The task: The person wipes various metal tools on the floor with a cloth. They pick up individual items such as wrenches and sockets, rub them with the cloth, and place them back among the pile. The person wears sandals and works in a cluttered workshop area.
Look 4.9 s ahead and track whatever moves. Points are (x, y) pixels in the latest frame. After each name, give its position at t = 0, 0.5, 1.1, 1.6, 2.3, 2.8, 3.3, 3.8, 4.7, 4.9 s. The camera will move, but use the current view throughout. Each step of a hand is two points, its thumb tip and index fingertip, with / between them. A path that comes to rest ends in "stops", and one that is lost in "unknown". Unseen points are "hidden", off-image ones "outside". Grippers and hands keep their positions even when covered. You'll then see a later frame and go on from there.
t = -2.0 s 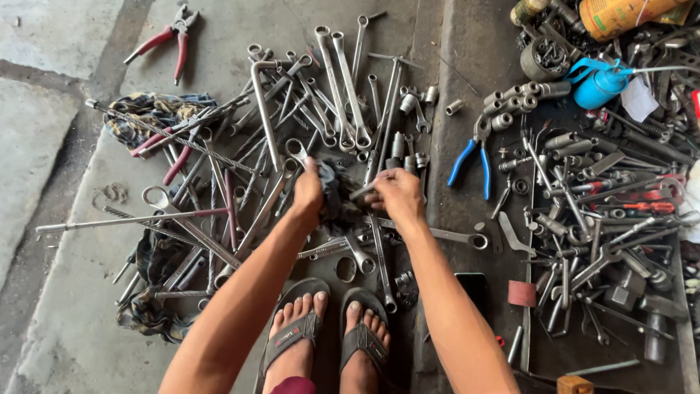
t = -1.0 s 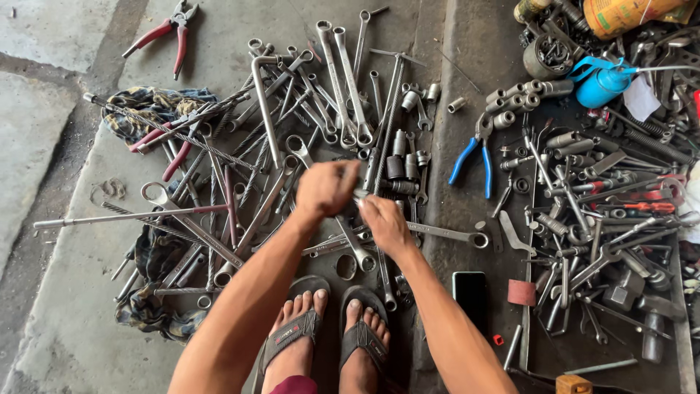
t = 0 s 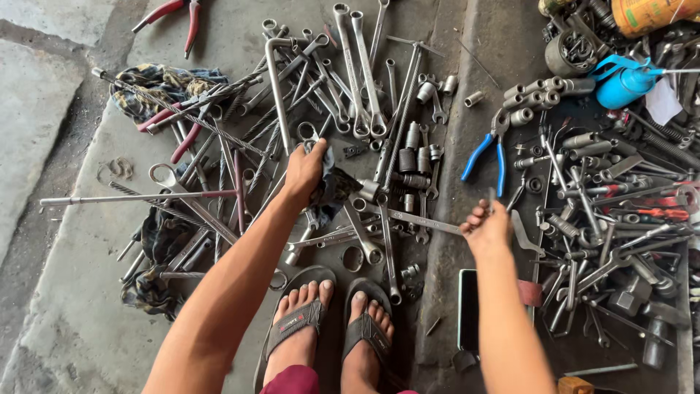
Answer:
dirty blue patterned cloth: (328, 188) (426, 86) (463, 128) (428, 170) (390, 164) (383, 177) (389, 179) (358, 229) (375, 192) (373, 189)
small dark socket: (355, 151) (355, 151) (355, 151) (368, 154) (384, 158) (380, 141) (394, 140) (384, 139) (368, 138) (381, 147)
left hand: (321, 141)/(323, 156) (450, 17)/(454, 15) (331, 163)/(330, 161) (343, 157)/(340, 155) (385, 158)/(385, 158) (381, 142)/(382, 132) (389, 139)/(387, 138) (353, 138)/(346, 136) (367, 132)/(363, 135) (379, 145)/(373, 144)
right hand: (490, 202)/(479, 206) (462, 67)/(425, 76) (486, 117)/(462, 113) (450, 157)/(428, 155) (409, 153)/(383, 158) (395, 163)/(388, 158) (396, 157)/(392, 152) (364, 194)/(364, 199) (385, 169)/(374, 177) (390, 161)/(372, 167)

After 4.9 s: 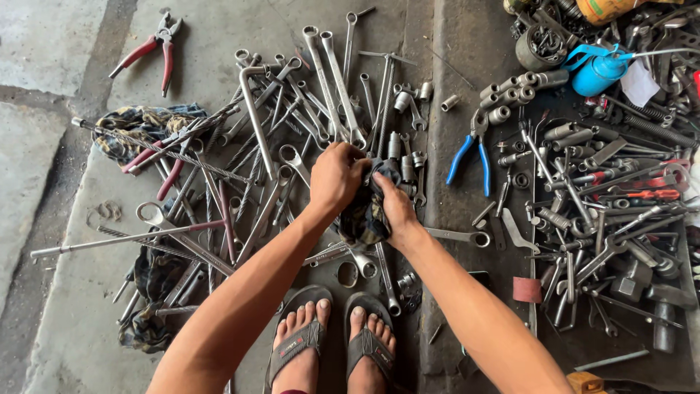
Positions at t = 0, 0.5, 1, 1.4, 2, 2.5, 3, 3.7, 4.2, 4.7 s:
dirty blue patterned cloth: (366, 206) (375, 199) (391, 171) (373, 182) (358, 180) (359, 185) (339, 193) (354, 146) (352, 146) (345, 152)
small dark socket: (366, 165) (357, 175) (369, 190) (369, 185) (370, 178) (370, 173) (475, 209) hidden hidden hidden
long double ring wrench: (432, 233) (432, 233) (432, 233) (432, 233) (432, 233) (432, 233) (432, 233) (425, 228) (372, 267) (372, 267)
left hand: (366, 162)/(361, 161) (351, 175)/(356, 166) (363, 189)/(373, 181) (360, 177)/(376, 167) (352, 166)/(363, 165) (364, 174)/(366, 174) (341, 183)/(341, 180) (352, 140)/(352, 134) (351, 140)/(350, 134) (344, 144)/(342, 140)
right hand: (380, 177)/(363, 184) (395, 173)/(377, 182) (404, 150)/(394, 158) (387, 155)/(380, 168) (373, 159)/(363, 159) (373, 169)/(376, 176) (483, 193)/(484, 199) (413, 226)/(425, 226) (403, 236)/(401, 232) (424, 230)/(428, 226)

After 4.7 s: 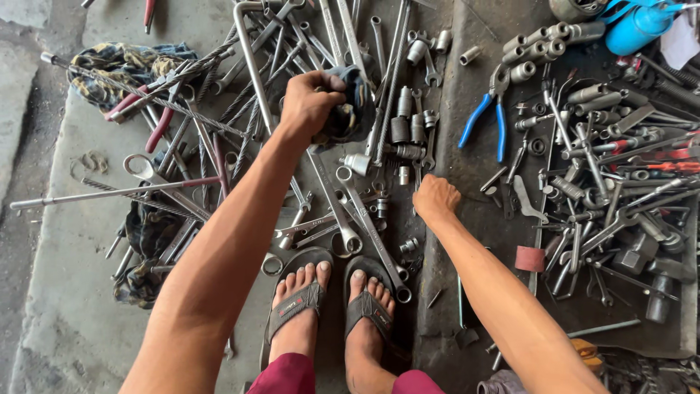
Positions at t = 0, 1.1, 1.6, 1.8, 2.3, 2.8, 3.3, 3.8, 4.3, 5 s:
dirty blue patterned cloth: (343, 105) (332, 112) (333, 126) (314, 119) (304, 125) (379, 85) (393, 82) (371, 82) (329, 79) (297, 71)
thin dark metal bit: (451, 201) (372, 106) (353, 106) (380, 90) (397, 120) hidden hidden hidden (365, 69) (362, 107)
left hand: (343, 96)/(340, 91) (326, 112)/(341, 100) (347, 116)/(343, 107) (323, 113)/(320, 104) (310, 97)/(303, 90) (375, 46)/(364, 62) (392, 36)/(382, 70) (365, 31)/(367, 61) (305, 28)/(333, 68) (272, 45)/(305, 62)
right hand: (422, 191)/(426, 188) (387, 95)/(381, 81) (371, 91)/(367, 75) (392, 93)/(392, 74) (403, 124)/(402, 111) (377, 70)/(368, 67) (388, 81)/(383, 77) (372, 62)/(371, 63) (378, 80)/(374, 71) (377, 114)/(363, 104)

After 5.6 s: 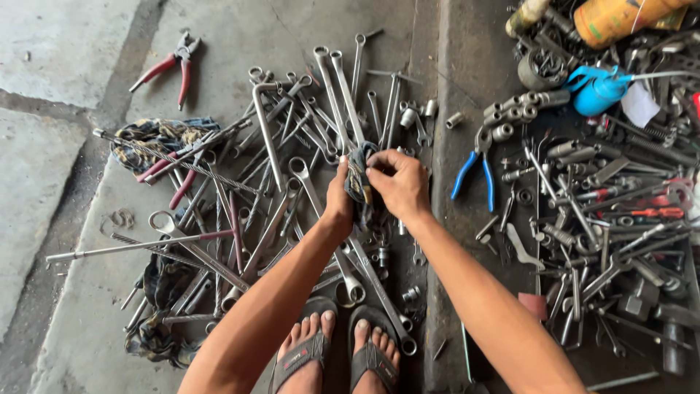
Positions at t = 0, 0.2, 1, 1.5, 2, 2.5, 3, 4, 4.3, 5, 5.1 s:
dirty blue patterned cloth: (363, 184) (368, 179) (367, 181) (332, 184) (340, 177) (337, 182) (341, 184) (342, 181) (342, 175) (424, 159) (428, 164)
long double ring wrench: (378, 287) (378, 287) (378, 287) (378, 287) (378, 287) (378, 287) (378, 287) (411, 243) (419, 167) (417, 153) (417, 153)
ribbed dark socket: (410, 207) (410, 207) (410, 207) (410, 207) (410, 207) (402, 218) (399, 226) stops
left hand: (342, 159)/(369, 165) (363, 150)/(372, 160) (371, 149)/(375, 161) (332, 155)/(329, 169) (336, 152)/(333, 161) (335, 158)/(331, 168) (340, 159)/(338, 168) (340, 154)/(336, 161) (339, 152)/(339, 159) (360, 218)/(358, 218) (361, 243)/(355, 247)
right hand: (370, 171)/(370, 162) (373, 168)/(379, 158) (379, 168)/(385, 170) (469, 210)/(477, 222) (446, 213)/(448, 210) (400, 236)/(412, 213) (384, 258)/(372, 233) (408, 238)/(413, 226) (421, 174)/(432, 161) (430, 149)/(423, 148) (432, 155)/(424, 156)

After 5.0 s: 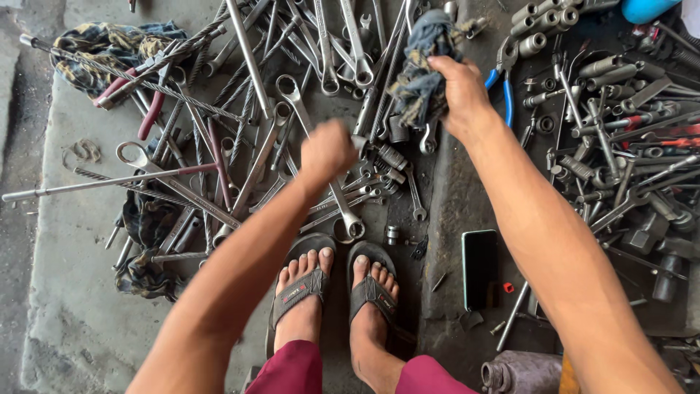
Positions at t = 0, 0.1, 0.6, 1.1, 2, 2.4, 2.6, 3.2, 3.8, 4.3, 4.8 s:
dirty blue patterned cloth: (424, 71) (428, 77) (395, 126) (386, 129) (384, 113) (380, 106) (378, 113) (371, 105) (371, 123) (374, 114) (375, 108)
chrome socket with bit: (358, 146) (358, 146) (357, 132) (375, 121) (360, 122) hidden hidden hidden hidden (348, 151) hidden
left hand: (347, 144)/(344, 144) (348, 170)/(342, 175) (360, 129)/(357, 124) (380, 119)/(376, 116) (354, 98)/(353, 126) (373, 98)/(366, 128) (377, 101)/(366, 124) (371, 111)/(357, 131) (368, 103)/(371, 99) (362, 97)/(361, 95) (364, 93)/(364, 104)
right hand: (433, 57)/(423, 56) (434, 65)/(424, 67) (399, 109)/(390, 117) (386, 103)/(375, 110) (387, 113)/(382, 108) (386, 93)/(381, 105) (383, 90)/(373, 104) (375, 91)/(370, 109) (390, 99)/(369, 108) (388, 92)/(369, 103) (381, 89)/(371, 100)

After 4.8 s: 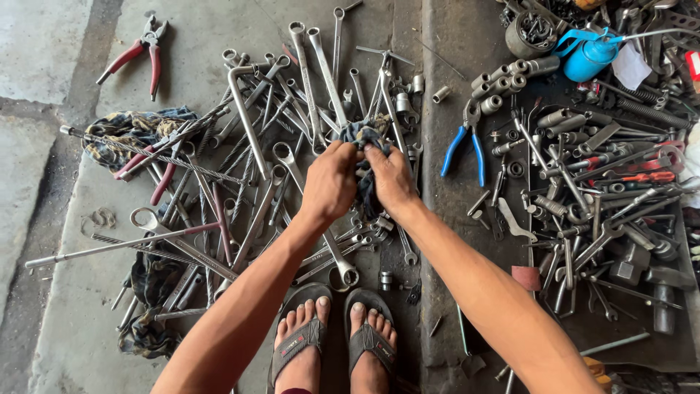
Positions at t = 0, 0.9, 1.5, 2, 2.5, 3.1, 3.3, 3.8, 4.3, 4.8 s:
dirty blue patterned cloth: (365, 164) (347, 197) (331, 191) (333, 193) (332, 193) (365, 171) (363, 165) (383, 154) (354, 193) (332, 191)
left hand: (353, 152)/(354, 161) (355, 169)/(353, 180) (341, 159)/(342, 165) (345, 159)/(344, 164) (345, 162)/(344, 168) (365, 149)/(358, 150) (365, 141)/(358, 137) (377, 138)/(366, 144) (368, 146)/(370, 149) (343, 141)/(331, 166)
right hand: (368, 149)/(362, 158) (363, 170)/(362, 170) (500, 193)/(503, 193) (386, 245)/(403, 225) (384, 221)/(384, 218) (364, 167)/(364, 163) (371, 159)/(368, 156) (381, 152)/(376, 153) (384, 169)/(396, 168) (491, 203)/(510, 192)

